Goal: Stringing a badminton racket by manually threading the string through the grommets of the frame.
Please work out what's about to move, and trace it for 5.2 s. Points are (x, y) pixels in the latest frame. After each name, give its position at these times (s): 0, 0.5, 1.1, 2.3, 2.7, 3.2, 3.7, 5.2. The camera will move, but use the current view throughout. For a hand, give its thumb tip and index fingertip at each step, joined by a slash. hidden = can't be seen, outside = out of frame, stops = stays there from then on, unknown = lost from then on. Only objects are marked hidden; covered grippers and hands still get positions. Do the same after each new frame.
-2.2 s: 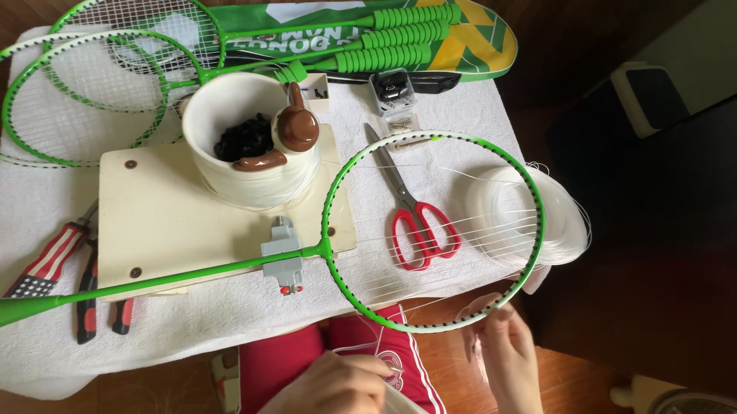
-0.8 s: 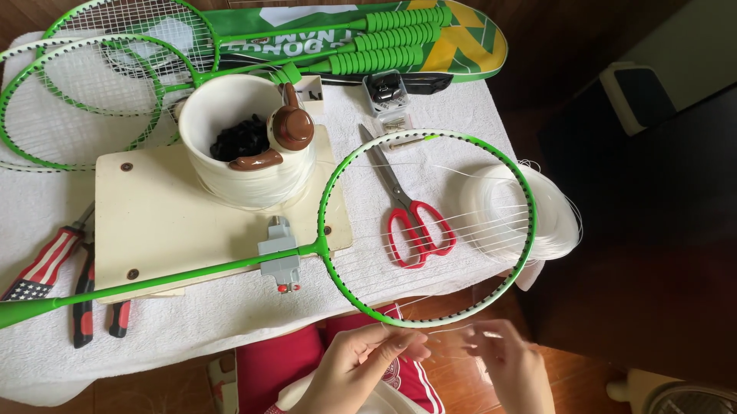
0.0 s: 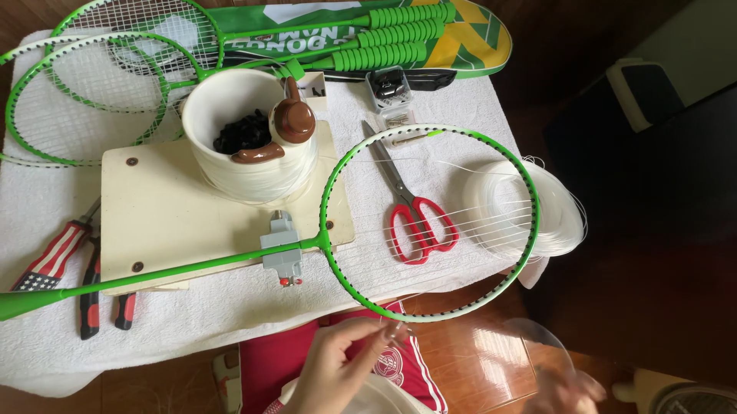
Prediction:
white racket string: (461, 330) (364, 356) (368, 341) (380, 338) (383, 334) (388, 322) (388, 320) (549, 275)
left hand: (388, 337)/(402, 331) (346, 362)/(340, 337) (402, 385)/(408, 380) (380, 359)/(374, 406) (384, 350)/(381, 399) (397, 339)/(399, 378) (400, 340)/(410, 352) (363, 298)/(373, 303)
right hand: (526, 389)/(534, 355) (419, 396)/(432, 386) (446, 393)/(431, 378) (400, 352)/(391, 346) (406, 346)/(396, 339) (412, 333)/(405, 331) (413, 312)/(412, 299) (657, 228)/(643, 245)

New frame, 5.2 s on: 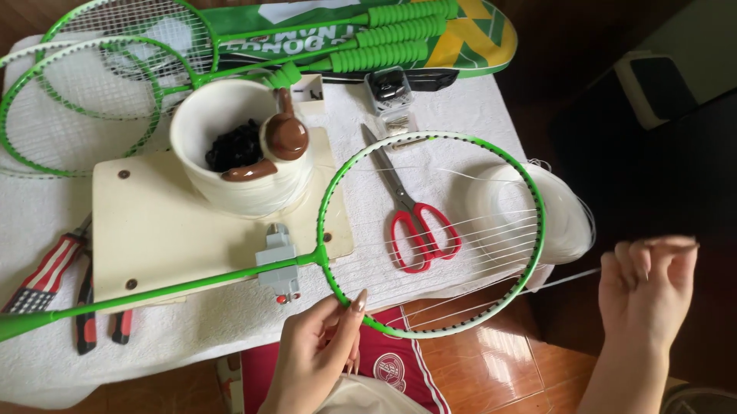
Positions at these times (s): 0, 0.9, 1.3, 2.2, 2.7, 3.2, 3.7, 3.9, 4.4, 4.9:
white racket string: (553, 284) (563, 266) (564, 267) (489, 312) (495, 299) (497, 293) (495, 294) (497, 293) (493, 311) (509, 309)
left hand: (361, 312)/(371, 316) (351, 331)/(351, 338) (453, 334)/(468, 316) (494, 322)/(501, 312) (443, 267)/(448, 259) (433, 259)/(438, 247) (458, 282)/(463, 268) (472, 288)/(475, 272) (516, 339)/(529, 329) (495, 363)/(498, 352)
right hand: (665, 237)/(651, 256) (668, 211)/(648, 225) (676, 213)/(649, 229) (550, 319)/(541, 319) (556, 305)/(530, 288) (554, 301)/(531, 286) (538, 308)/(505, 300) (528, 309)/(509, 311) (516, 376)/(505, 369) (519, 326)/(507, 323)

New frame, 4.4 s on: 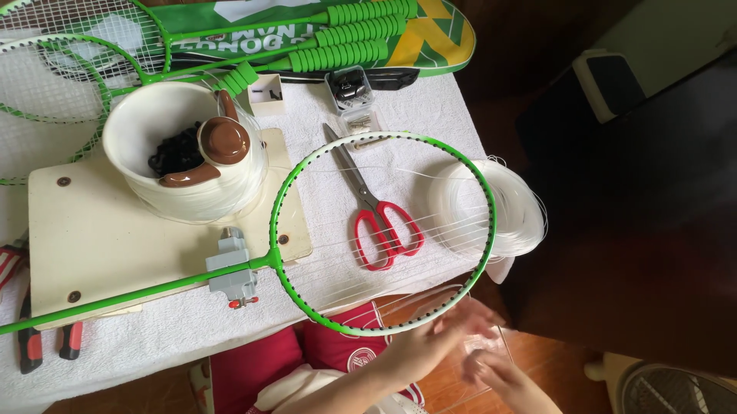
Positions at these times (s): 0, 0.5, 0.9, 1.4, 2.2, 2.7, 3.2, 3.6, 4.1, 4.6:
white racket string: (461, 301) (470, 298) (461, 300) (445, 313) (465, 317) (460, 313) (463, 316) (449, 315) (452, 313) (467, 310)
left hand: (474, 327)/(487, 317) (451, 350)/(456, 340) (426, 325)/(436, 337) (422, 321)/(435, 343) (462, 316)/(473, 315) (444, 337)/(451, 339) (468, 407)/(450, 400) (452, 388)/(453, 372) (443, 391)/(446, 373) (450, 404)/(453, 397)
right hand: (486, 363)/(476, 358) (482, 314)/(471, 312) (487, 325)/(477, 336) (485, 338)/(469, 348) (451, 349)/(447, 343) (513, 270)/(480, 249) (493, 251)/(473, 230) (494, 247)/(476, 227) (506, 270)/(506, 247) (480, 340)/(465, 330)

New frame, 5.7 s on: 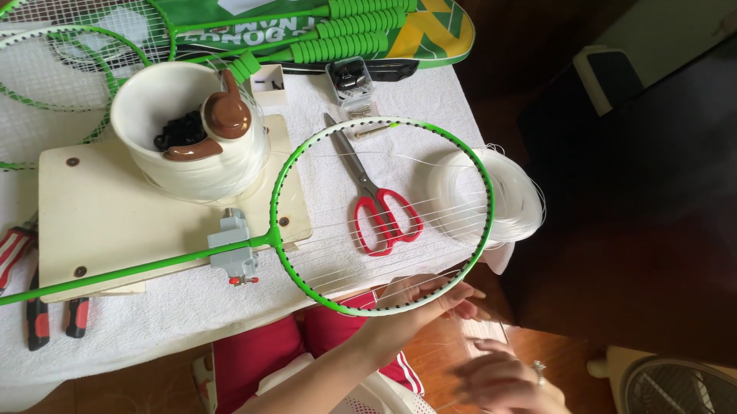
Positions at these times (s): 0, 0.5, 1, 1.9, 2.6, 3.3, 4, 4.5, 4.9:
white racket string: (466, 301) (475, 293) (466, 293) (470, 290) (469, 290) (459, 298) (455, 295) (452, 288) (452, 287)
left hand: (462, 291)/(475, 292) (442, 295)/(457, 296) (437, 300)/(450, 294) (431, 302)/(447, 292) (431, 299)/(445, 290) (433, 301)/(446, 293) (428, 302)/(443, 293) (426, 301)/(435, 275) (436, 285)/(449, 279)
right hand: (478, 403)/(476, 399) (484, 319)/(483, 319) (471, 316)/(468, 314) (477, 314)/(476, 311) (475, 313)/(473, 312) (465, 325)/(464, 321) (460, 322)/(460, 319) (463, 308)/(462, 313) (458, 307)/(456, 310)

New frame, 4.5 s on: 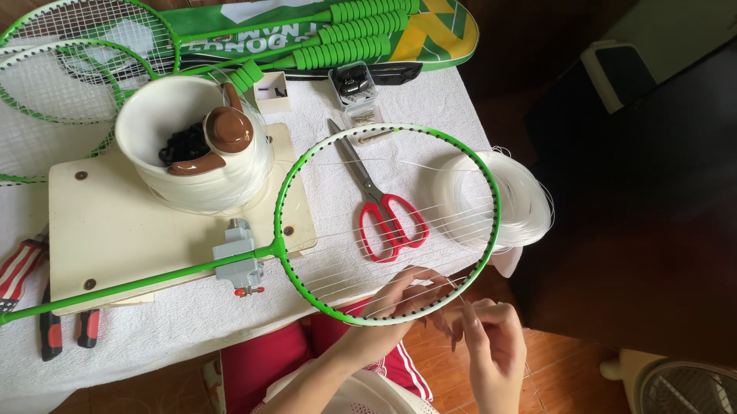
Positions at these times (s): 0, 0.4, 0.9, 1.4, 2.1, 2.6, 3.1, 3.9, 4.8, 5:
white racket string: (458, 294) (458, 294) (460, 294) (452, 295) (453, 292) (468, 293) (453, 287) (463, 306) (491, 322) (487, 320)
left hand: (433, 308)/(442, 281) (442, 293)/(456, 286) (438, 293)/(454, 282) (417, 297)/(430, 286) (444, 325)/(443, 278) (447, 312)/(442, 317) (435, 306)/(454, 301) (432, 310)/(435, 337) (472, 300)/(480, 301) (467, 301)/(464, 313)
right hand: (470, 315)/(469, 321) (465, 314)/(463, 317) (467, 318)/(461, 316) (461, 302)/(458, 287) (432, 312)/(433, 297) (531, 319)/(525, 318) (435, 286)/(438, 279) (510, 327)/(486, 338) (527, 362)/(512, 351) (535, 348)/(518, 340)

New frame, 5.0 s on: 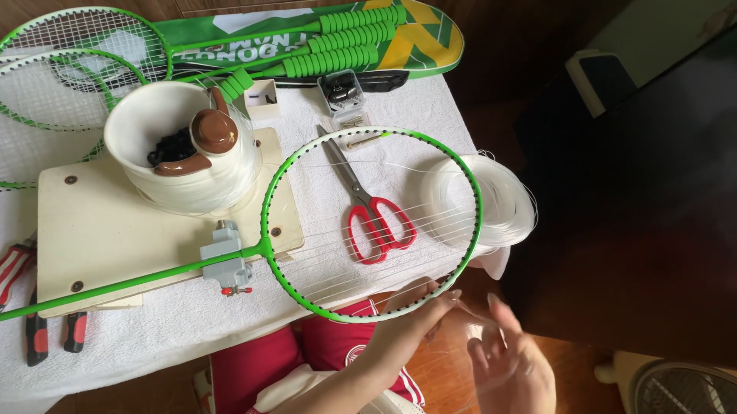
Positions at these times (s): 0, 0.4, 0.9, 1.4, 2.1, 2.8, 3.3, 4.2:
white racket string: (474, 314) (479, 281) (478, 283) (471, 291) (462, 310) (446, 297) (453, 293) (477, 300)
left hand: (454, 295)/(451, 307) (445, 299)/(438, 305) (445, 294)/(438, 303) (443, 297)/(438, 303) (441, 307)/(437, 314) (432, 308)/(439, 292) (430, 310)/(441, 305) (433, 308)/(433, 314)
right hand: (522, 341)/(505, 334) (519, 295)/(499, 286) (516, 299)/(498, 293) (500, 299)/(490, 298) (474, 292)/(466, 279) (453, 301)/(434, 284) (459, 300)/(444, 291) (490, 327)/(471, 328)

